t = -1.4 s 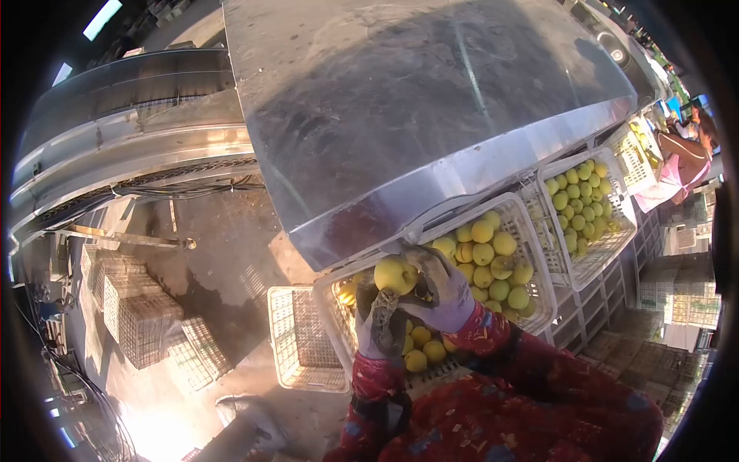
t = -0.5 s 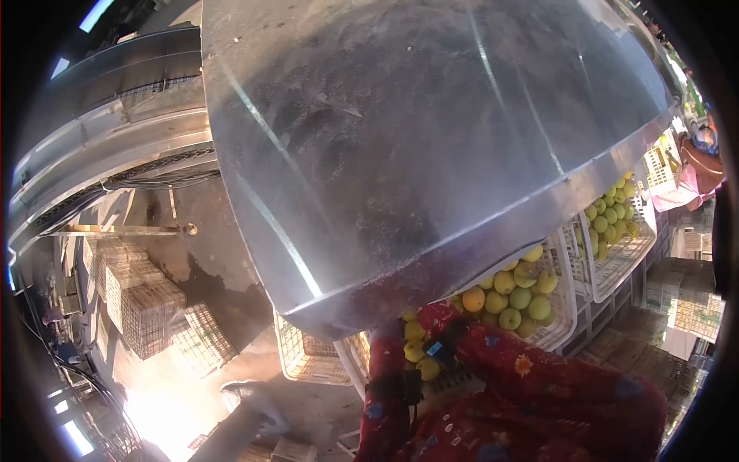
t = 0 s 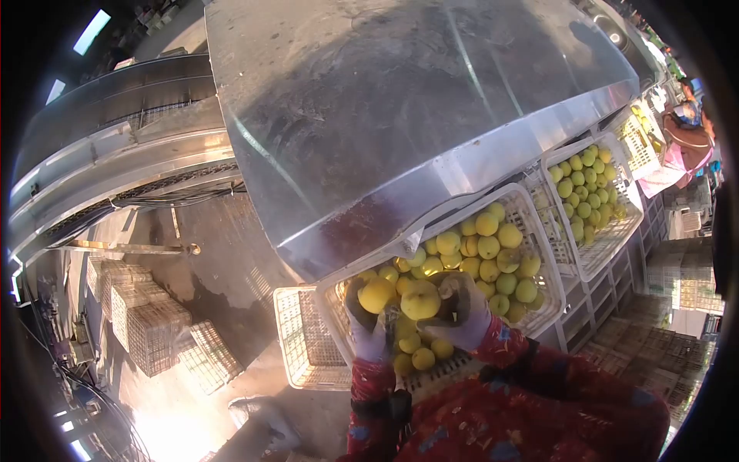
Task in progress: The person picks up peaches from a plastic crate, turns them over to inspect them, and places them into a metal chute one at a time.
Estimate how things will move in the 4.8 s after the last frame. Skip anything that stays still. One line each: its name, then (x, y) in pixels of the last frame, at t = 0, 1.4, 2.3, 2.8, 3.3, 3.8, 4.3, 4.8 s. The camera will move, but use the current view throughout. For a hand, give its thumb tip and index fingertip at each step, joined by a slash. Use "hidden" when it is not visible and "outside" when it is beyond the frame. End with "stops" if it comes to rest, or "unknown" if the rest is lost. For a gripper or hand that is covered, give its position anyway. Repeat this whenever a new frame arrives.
yellow-green peach: (376, 295) (386, 281) hidden hidden hidden hidden hidden hidden
yellow peach: hidden hidden hidden (395, 299) (379, 310) (396, 275) hidden hidden
left hand: (391, 306)/(356, 279) (362, 297)/(385, 266) (380, 310)/(371, 291) (405, 314)/(385, 286) (380, 333)/(349, 301) (404, 296)/(373, 264) (393, 299)/(378, 288) (396, 317)/(385, 297)
right hand: (421, 319)/(442, 283) (398, 313)/(402, 254) (427, 316)/(420, 296) (436, 323)/(440, 274) (416, 272)/(426, 218) (402, 298)/(412, 248) (424, 255)/(432, 226) (432, 294)/(428, 264)

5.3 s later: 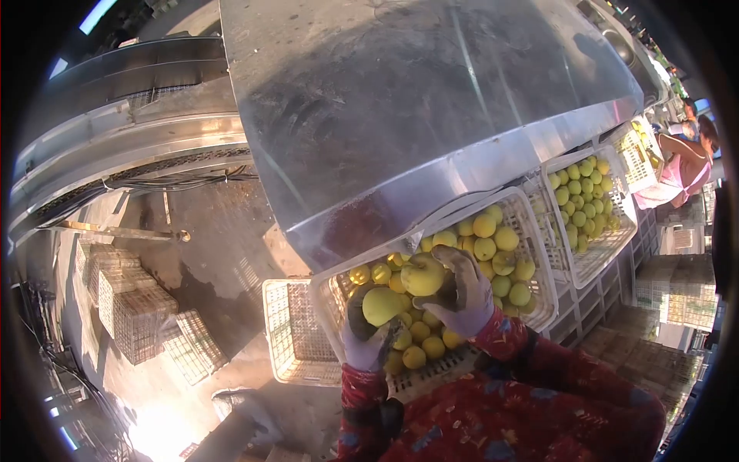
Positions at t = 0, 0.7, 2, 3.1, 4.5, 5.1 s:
yellow-green peach: (382, 306) (401, 240) hidden hidden hidden hidden
left hand: (393, 319)/(369, 285) (384, 297)/(364, 267) (409, 295)/(385, 279) (385, 330)/(371, 285) (396, 279)/(384, 267) (390, 303)/(374, 281)
right hand: (420, 301)/(436, 254) (392, 253)/(416, 212) (402, 255)/(424, 209) (391, 230)/(408, 189) (402, 273)/(407, 258) (391, 266)/(390, 255)

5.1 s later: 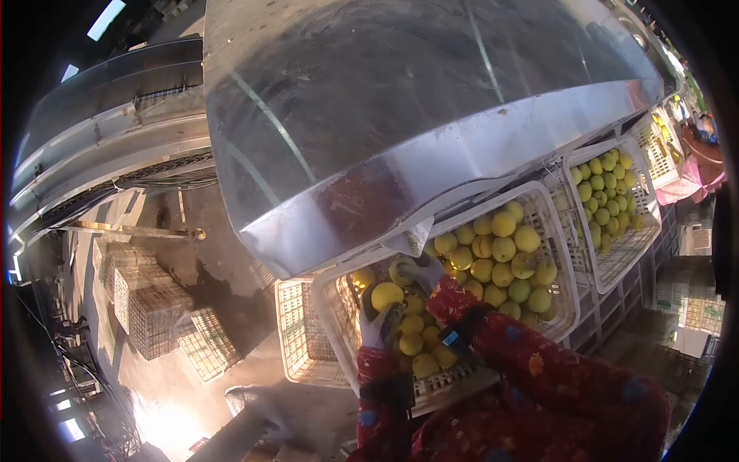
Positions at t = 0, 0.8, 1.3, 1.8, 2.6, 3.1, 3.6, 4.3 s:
yellow peach: (387, 297) (371, 315) hidden hidden hidden hidden hidden hidden
yellow peach: hidden hidden hidden hidden (391, 333) (375, 320) (408, 284) (401, 294)
left hand: (397, 307)/(381, 283) (382, 335)/(346, 290) (387, 310)/(375, 286) (427, 332)/(420, 312) (402, 355)/(368, 311) (364, 348)/(351, 300) (409, 320)/(374, 277) (414, 319)/(368, 268)
right hand: (400, 267)/(400, 255) (386, 221)/(414, 176) (385, 228)/(406, 187) (453, 305)/(443, 295) (447, 370)/(467, 320) (425, 328)/(425, 266) (409, 313)/(422, 241) (412, 319)/(417, 268)

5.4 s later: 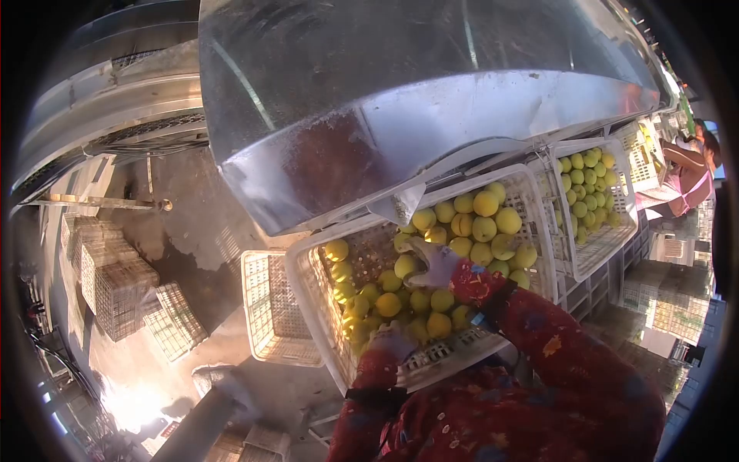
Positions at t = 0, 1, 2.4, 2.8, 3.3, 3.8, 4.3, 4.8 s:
yellow-green peach: hidden hidden (390, 302) (386, 292) (365, 276) (410, 219) hidden hidden
golden peach: hidden hidden (426, 281) (429, 254) hidden hidden hidden hidden
left hand: (414, 339)/(400, 323) (365, 319)/(332, 270) (403, 312)/(384, 282) (406, 314)/(368, 261) (391, 298)/(337, 244) (370, 268)/(371, 234) (409, 295)/(390, 272) (400, 294)/(396, 273)
right hand: (410, 278)/(403, 248) (406, 215)/(431, 158) (432, 309)/(425, 254) (429, 290)/(450, 220) (383, 186)/(407, 148) (399, 253)/(436, 192) (424, 266)/(416, 248) (426, 275)/(428, 237)

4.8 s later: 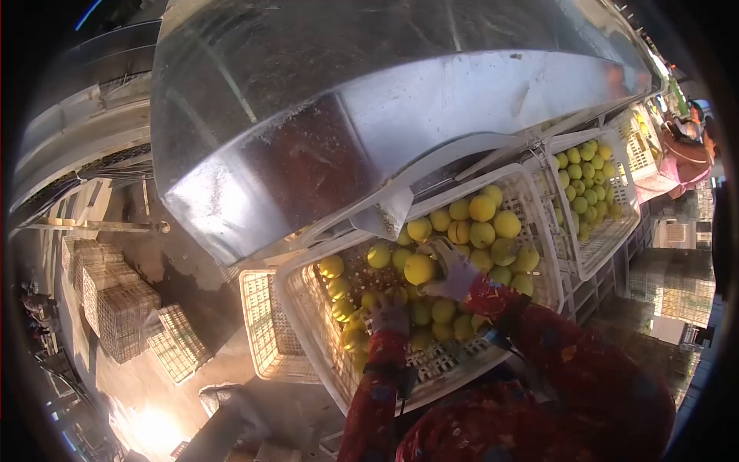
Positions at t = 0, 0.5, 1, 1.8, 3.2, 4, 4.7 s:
yellow peach: (419, 269) (383, 197) hidden hidden hidden hidden hidden
yellow peach: hidden hidden (348, 316) (328, 357) hidden hidden hidden
golden peach: hidden hidden (375, 360) (359, 399) (349, 335) (391, 218) hidden
left hand: (399, 308)/(394, 286) (399, 311)/(390, 288) (344, 334)/(353, 311) (332, 375)/(331, 343) (336, 311)/(317, 278) (337, 283)/(347, 258) (386, 291)/(365, 271)
right hand: (423, 288)/(423, 249) (360, 207)/(396, 157) (382, 263)/(380, 243) (391, 332)/(370, 288) (367, 215)/(397, 164) (392, 245)/(412, 184) (396, 273)/(383, 250)

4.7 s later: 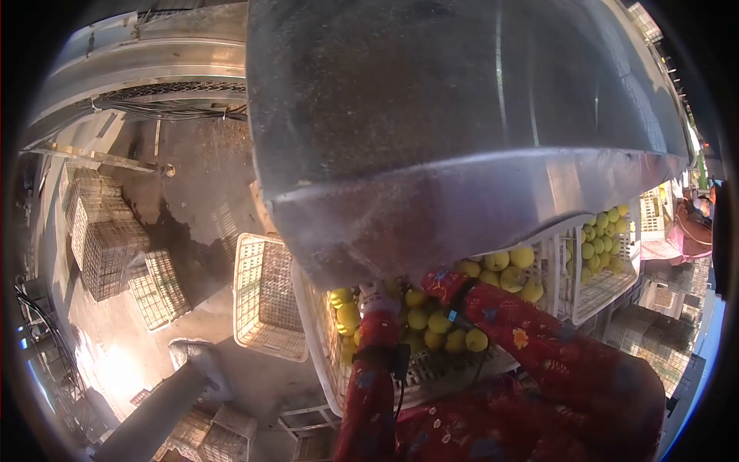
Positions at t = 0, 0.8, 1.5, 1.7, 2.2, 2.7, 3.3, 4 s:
yellow-green peach: hidden hidden hidden hidden hidden (427, 313) (382, 316) hidden
left hand: (393, 290)/(376, 266) (384, 342)/(368, 293) (377, 304)/(376, 289) (421, 327)/(403, 305) (451, 335)/(446, 303) (437, 333)/(420, 291) (361, 353)/(354, 280) (396, 297)/(390, 269)
right hand: (405, 274)/(397, 248) (437, 235)/(474, 192) (410, 212)/(444, 183) (460, 237)/(489, 205) (499, 250)/(521, 224) (469, 338)/(485, 281) (430, 229)/(467, 177) (430, 220)/(478, 173)

